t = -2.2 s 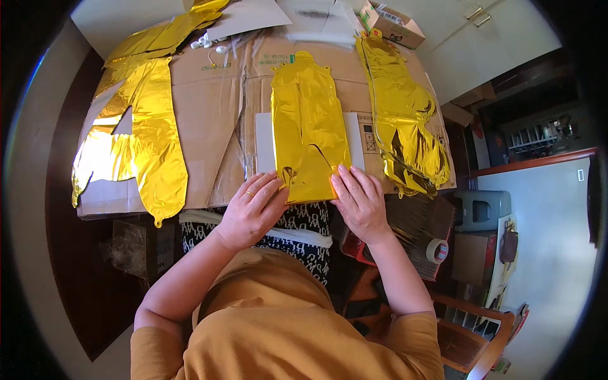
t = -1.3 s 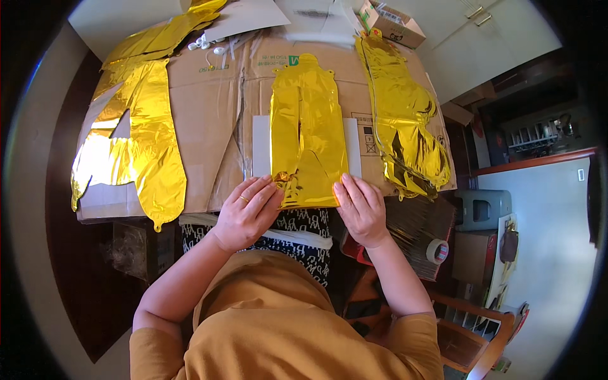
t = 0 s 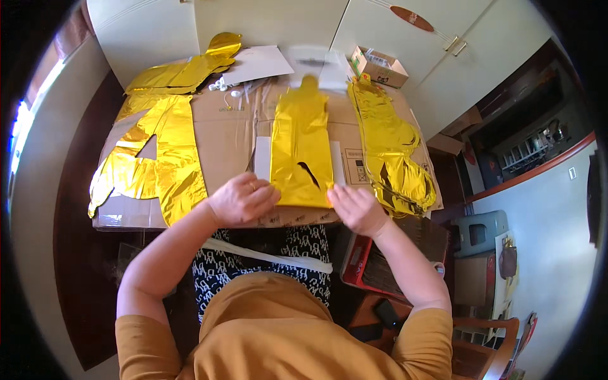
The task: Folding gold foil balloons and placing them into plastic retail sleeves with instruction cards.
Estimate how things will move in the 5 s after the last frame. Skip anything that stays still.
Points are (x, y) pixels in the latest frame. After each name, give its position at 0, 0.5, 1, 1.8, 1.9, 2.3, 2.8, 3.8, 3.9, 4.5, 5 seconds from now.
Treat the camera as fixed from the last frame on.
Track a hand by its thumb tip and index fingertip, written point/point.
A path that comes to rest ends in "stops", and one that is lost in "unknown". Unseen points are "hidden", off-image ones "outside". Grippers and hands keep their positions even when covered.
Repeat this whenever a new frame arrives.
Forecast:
folded gold foil balloon: (301, 150) (309, 159) (310, 159) (311, 158) (311, 158) (314, 158) (313, 159) (298, 156) (305, 151) (318, 169) (311, 172)
white backing card with hang slot: (300, 171) (300, 171) (300, 171) (300, 171) (300, 171) (308, 176) (306, 178) (378, 233) (358, 228) (315, 215) (309, 214)
left hand: (266, 201)/(278, 192) (290, 211)/(296, 181) (305, 213)/(302, 172) (320, 220)/(311, 176) (320, 220)/(312, 176) (319, 231)/(314, 180) (316, 230)/(313, 180) (300, 216)/(305, 178) (303, 208)/(309, 169) (304, 220)/(308, 186) (287, 220)/(288, 180)
right hand: (341, 201)/(335, 188) (340, 224)/(337, 203) (328, 229)/(339, 195) (353, 176)/(361, 156) (351, 163)/(359, 148) (354, 149)/(357, 147) (344, 154)/(349, 154) (412, 211)/(406, 211) (390, 206)/(387, 209) (315, 220)/(329, 189) (314, 219)/(329, 185)

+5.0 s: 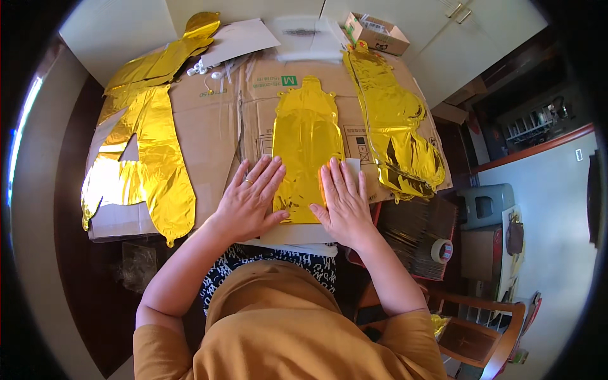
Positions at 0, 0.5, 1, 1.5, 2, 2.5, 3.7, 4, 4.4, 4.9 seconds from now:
folded gold foil balloon: (306, 154) (312, 158) (290, 201) (289, 222) (284, 231) (282, 257) (312, 178) (302, 176) (297, 179) (306, 173)
white backing card with hang slot: (306, 201) (311, 203) (295, 244) (288, 267) (284, 276) (282, 286) (309, 195) (304, 195) stops
left hand: (282, 209)/(280, 166) (282, 211)/(288, 171) (254, 223)/(235, 187) (259, 246)/(244, 199) (252, 249)/(250, 211) (246, 265)/(245, 240) (302, 186)/(290, 144) (305, 192)/(290, 147) (294, 195)/(278, 147) (317, 201)/(297, 151)
right hand: (312, 206)/(327, 167) (366, 211)/(372, 207) (333, 247)/(326, 238) (337, 234)/(330, 211) (325, 246)/(335, 197) (326, 266)/(324, 248) (331, 155)/(332, 150) (310, 170)/(323, 134) unknown

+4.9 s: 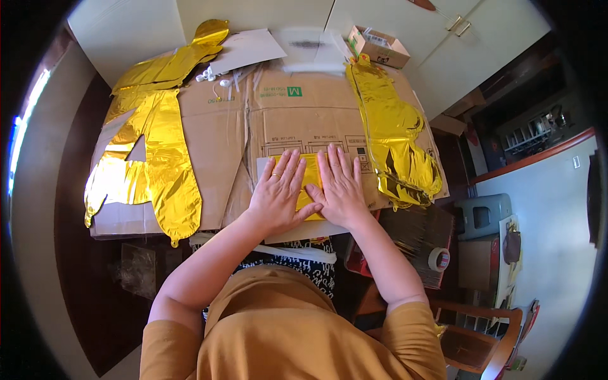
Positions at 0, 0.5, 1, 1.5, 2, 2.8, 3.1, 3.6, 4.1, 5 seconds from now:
folded gold foil balloon: (308, 180) (319, 185) (317, 187) (310, 181) (303, 175) (290, 168) (295, 168) (303, 166) (301, 148) (296, 153)
white backing card with hang slot: (304, 199) (310, 198) (418, 189) (302, 145) (296, 163) (290, 172) stops
right hand: (312, 184)/(326, 151) (349, 215)/(347, 218) (462, 211)/(460, 207) (350, 162)/(354, 160) (315, 167)/(321, 138) (307, 165)/(309, 135) (316, 161)/(319, 134) (328, 214)/(321, 221) (295, 183)/(296, 169) (285, 169)/(282, 163)

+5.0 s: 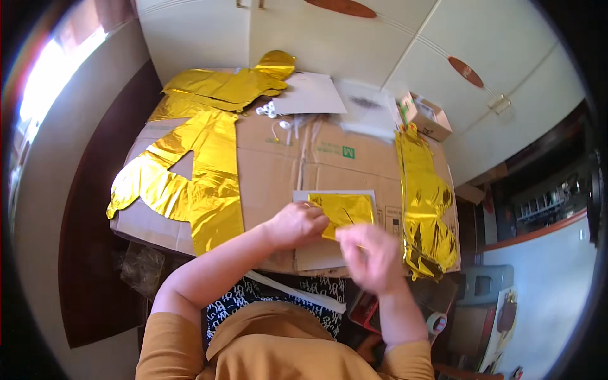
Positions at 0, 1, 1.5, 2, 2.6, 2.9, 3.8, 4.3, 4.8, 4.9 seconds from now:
folded gold foil balloon: (342, 213) (347, 214) (349, 218) (338, 226) (331, 229) (335, 237) (344, 240) (348, 246) stops
white backing card with hang slot: (333, 231) (333, 231) (333, 231) (336, 230) (331, 233) (335, 239) stops
small white ribbon coil: (284, 124) (371, 258) hidden hidden hidden hidden hidden hidden hidden hidden
clear plastic sleeve with warning text: hidden hidden hidden hidden hidden hidden (369, 116) (339, 139) (335, 171) (334, 171)
left hand: (316, 232)/(318, 225) (325, 215)/(324, 206) (321, 227)/(323, 217) (334, 245)/(336, 203) (329, 249)/(318, 195) (329, 256)/(326, 207) (332, 259)/(330, 215) (345, 166)/(363, 135) (323, 171)/(327, 164) (322, 169)/(324, 164)
right hand: (340, 235)/(338, 229) (376, 252)/(378, 251) (366, 251)/(368, 244) (343, 222)/(353, 194) (335, 236)/(349, 202) (336, 247)/(355, 214) (385, 108)/(387, 112) (363, 145)/(369, 149) (352, 209)/(363, 206) (345, 215)/(358, 209)

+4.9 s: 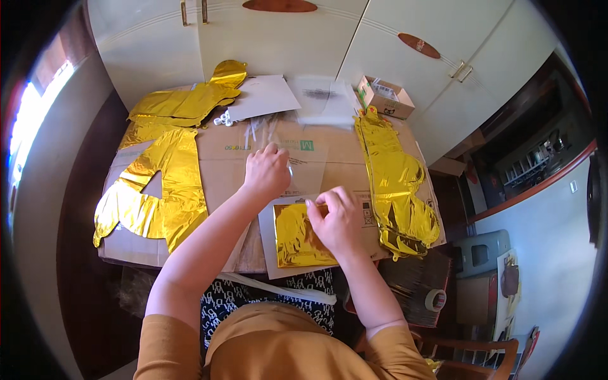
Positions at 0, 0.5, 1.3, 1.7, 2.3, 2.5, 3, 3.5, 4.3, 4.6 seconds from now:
folded gold foil balloon: (302, 236) (302, 236) (344, 280) (322, 256) (318, 262) (321, 260) (322, 261) (308, 264) stops
white backing card with hang slot: (303, 237) (303, 237) (338, 276) (319, 250) (316, 252) (319, 249) (320, 252) (304, 258) (299, 258) (301, 253)
clear plastic sleeve with warning text: (294, 166) (299, 170) (299, 189) (292, 189) (301, 190) (304, 184) (295, 182) (281, 176) (265, 195) (271, 191)
left hand: (282, 167)/(283, 161) (276, 184)/(279, 180) (281, 214)/(282, 210) (276, 231)/(281, 224) (278, 218)/(279, 213) (283, 210)/(284, 206) (279, 204)/(284, 201) (278, 217)/(282, 206) (276, 221)/(276, 221) (283, 224)/(284, 222)
right hand: (310, 207)/(321, 199) (329, 240)/(350, 221) (364, 291)/(359, 285) (341, 269)/(336, 265) (332, 278)/(327, 273) (329, 279)/(328, 270) (333, 279)/(328, 274) (321, 281)/(315, 277) (320, 281)/(315, 274) (315, 280)/(312, 273)

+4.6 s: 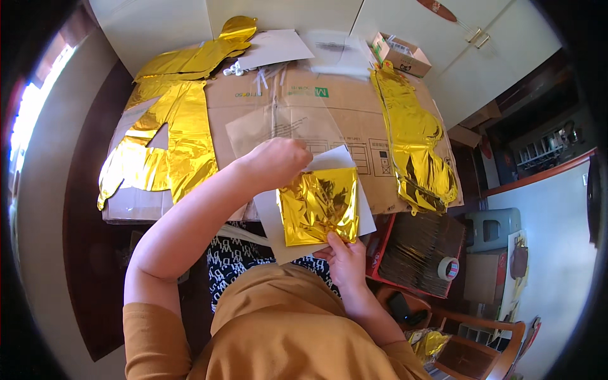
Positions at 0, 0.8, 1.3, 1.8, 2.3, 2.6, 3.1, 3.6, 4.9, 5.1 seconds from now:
folded gold foil balloon: (318, 207) (295, 211) (294, 270) (305, 268) (299, 267) (300, 239) (310, 227) (312, 218) stops
white backing card with hang slot: (314, 205) (296, 209) (295, 265) (300, 262) (297, 260) (300, 233) (303, 223) (307, 216) stops
clear plastic sleeve with warning text: (283, 135) (284, 146) (295, 220) (300, 255) (298, 255) (300, 230) (304, 222) (307, 217) stops
left hand: (296, 170)/(297, 167) (241, 168)/(236, 157) (262, 244)/(270, 222) (250, 294)/(259, 262) (255, 291)/(238, 243) (271, 285)/(252, 223) (275, 262)/(249, 211) (278, 260)/(258, 214) (286, 172)/(283, 160) (305, 173)/(301, 174)
right hand: (330, 232)/(325, 225) (317, 237)/(310, 234) (383, 242)/(354, 238) (349, 263)/(337, 255) (344, 276)/(332, 267) (345, 248)/(335, 237) (341, 275)/(342, 225) (347, 266)/(350, 220) (344, 254)/(339, 243) (343, 258)/(337, 245)

